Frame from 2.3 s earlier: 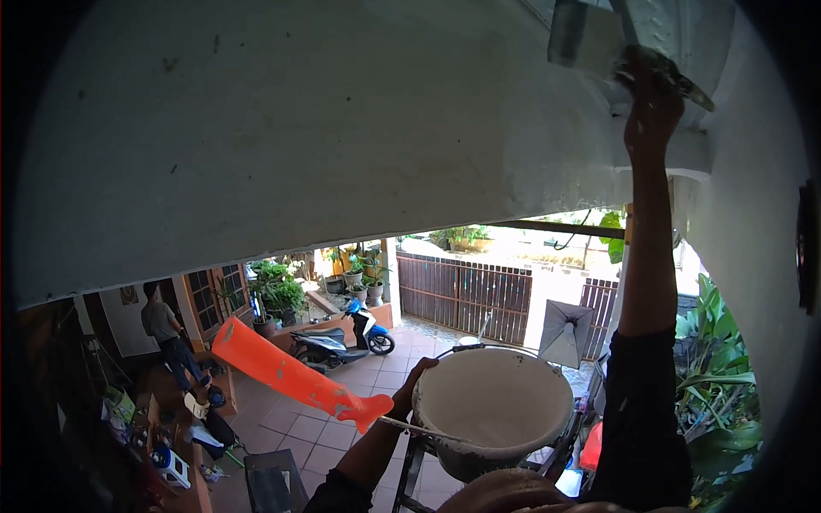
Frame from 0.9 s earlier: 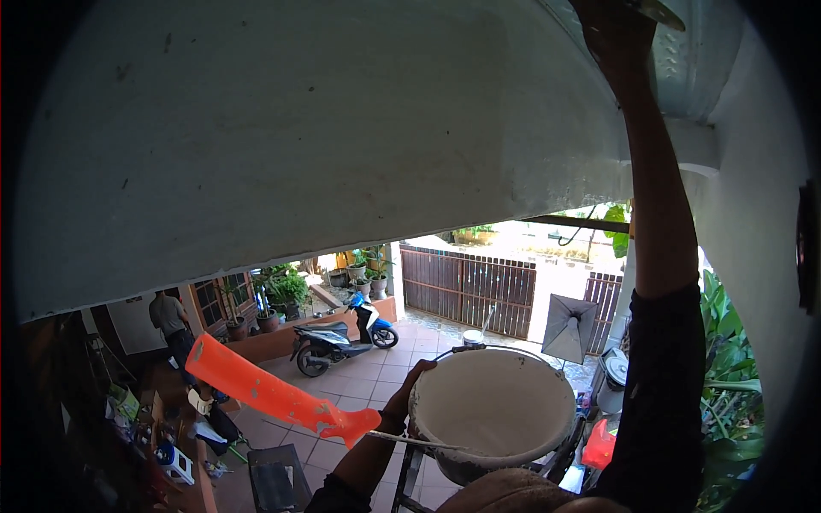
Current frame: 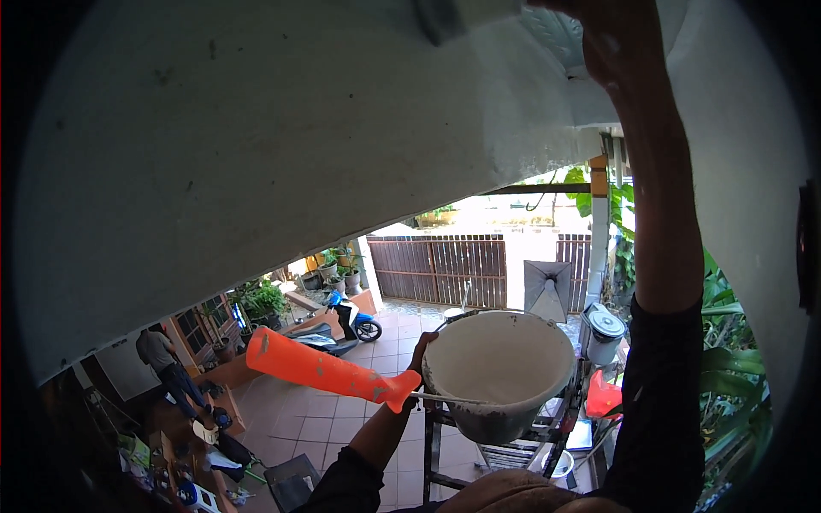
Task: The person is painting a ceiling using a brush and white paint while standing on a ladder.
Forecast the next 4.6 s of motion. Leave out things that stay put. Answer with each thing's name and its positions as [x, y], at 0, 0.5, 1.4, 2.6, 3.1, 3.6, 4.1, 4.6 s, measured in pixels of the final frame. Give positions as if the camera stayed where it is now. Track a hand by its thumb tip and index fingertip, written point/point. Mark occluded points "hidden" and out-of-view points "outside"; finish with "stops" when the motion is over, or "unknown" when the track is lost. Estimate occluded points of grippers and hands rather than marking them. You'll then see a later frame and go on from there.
wide paintbrush: [494, 10] [545, 35] hidden [530, 16] [565, 45] [588, 66] [590, 73] [575, 174]
left hand: [437, 333]/[454, 340] [440, 330]/[455, 340] [435, 351]/[439, 356] [439, 331]/[460, 340] [442, 330]/[460, 341] [441, 331]/[454, 340] [443, 328]/[454, 340] [441, 336]/[459, 341]
right hand: outside [588, 52]/[566, 32] outside outside/[544, 3] outside [601, 64]/[597, 53] [583, 66]/[599, 69] [607, 21]/[607, 22]

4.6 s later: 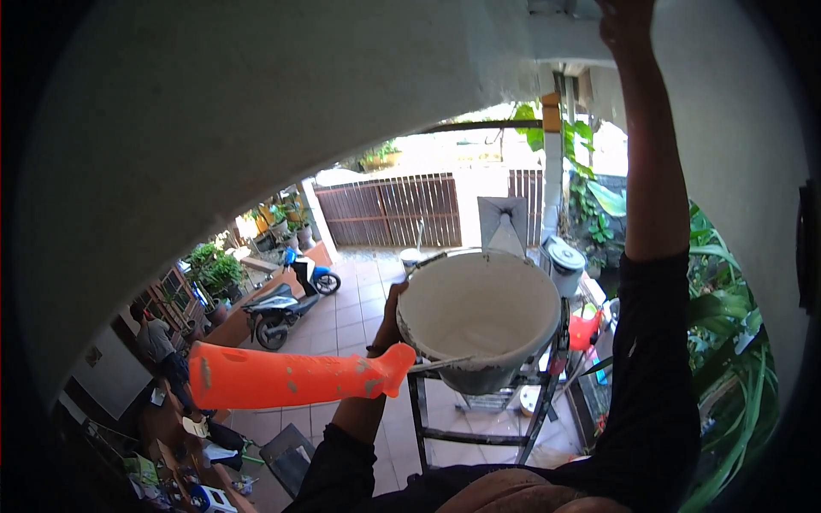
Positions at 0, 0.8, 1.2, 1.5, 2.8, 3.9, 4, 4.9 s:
wide paintbrush: [531, 103] [477, 297] [476, 291] [492, 269] [508, 254] outside outside outside
left hand: [404, 285]/[424, 287] [397, 279]/[418, 281] [400, 279]/[424, 283] [396, 280]/[420, 283] [399, 281]/[416, 291] [401, 279]/[417, 285] [390, 280]/[403, 284] [397, 282]/[411, 286]
right hand: outside [470, 302]/[479, 291] [477, 297]/[483, 286] [490, 275]/[498, 260] [505, 256]/[515, 252] outside outside [591, 2]/outside

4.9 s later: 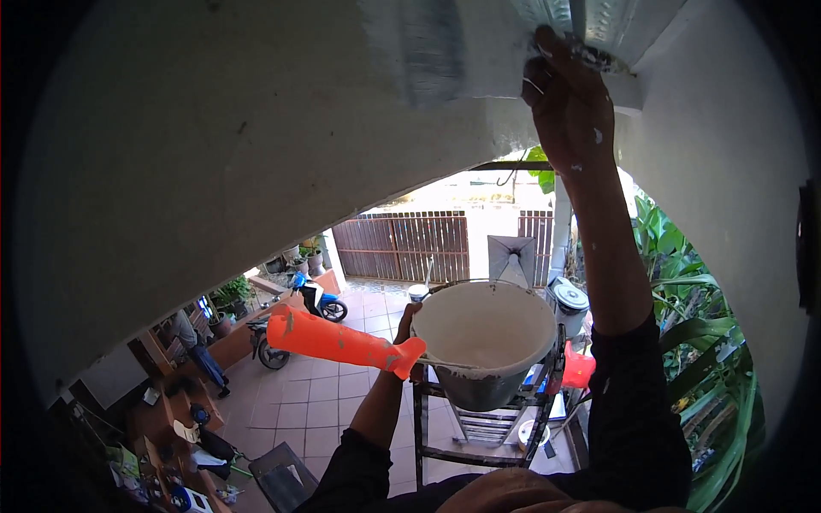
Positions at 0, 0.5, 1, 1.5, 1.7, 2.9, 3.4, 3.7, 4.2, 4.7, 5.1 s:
wide paintbrush: [507, 54] [573, 79] [502, 11] [560, 29] [569, 71] [564, 144] [544, 145] [584, 95] [556, 149] [553, 159] [603, 120]
right hand: [590, 68]/[561, 41] [579, 78]/[581, 68] outside [585, 26]/[577, 18] [572, 61]/[574, 59] [582, 144]/[583, 137] [568, 142]/[581, 100] [709, 125]/[706, 80] [570, 153]/[579, 147] [550, 173]/[569, 138] [676, 141]/[673, 90]

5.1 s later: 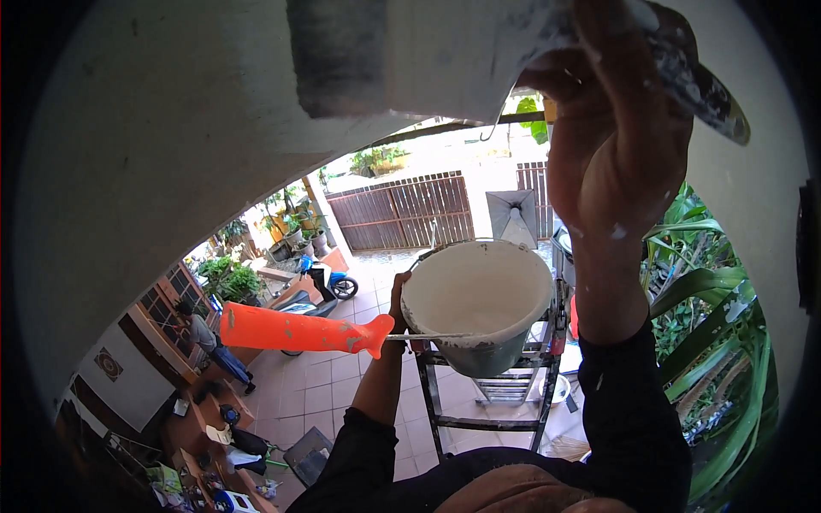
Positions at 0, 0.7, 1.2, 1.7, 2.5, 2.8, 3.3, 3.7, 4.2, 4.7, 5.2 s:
wide paintbrush: [513, 45] [553, 76] outside [508, 5] [509, 215] [494, 268] [478, 291] [489, 299] stops
left hand: [405, 272]/[421, 278] [401, 277]/[417, 279] [406, 273]/[416, 281] [403, 275]/[417, 279] [401, 283]/[410, 281] [406, 275]/[422, 282] [402, 278]/[416, 285] [399, 278]/[417, 284] [398, 283]/[406, 295] [402, 283]/[414, 290] [409, 281]/[416, 286]
right hand: [633, 60]/outside [555, 70]/[562, 72] outside [542, 12]/outside [518, 203]/[518, 194] [486, 269]/[498, 255] [476, 280]/[486, 271] [509, 219]/[517, 209] [555, 262]/[551, 272] [552, 266]/[557, 271] [549, 267]/[552, 268]

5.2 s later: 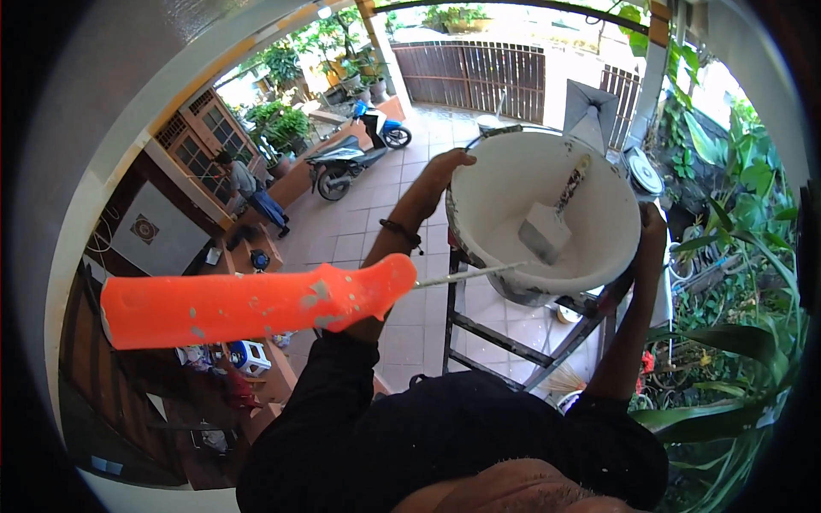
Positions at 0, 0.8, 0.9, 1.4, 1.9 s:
left hand: [468, 163]/[475, 168] [472, 154]/[470, 166] [476, 149]/[470, 162] [507, 107]/[496, 114] [556, 71]/[565, 101]

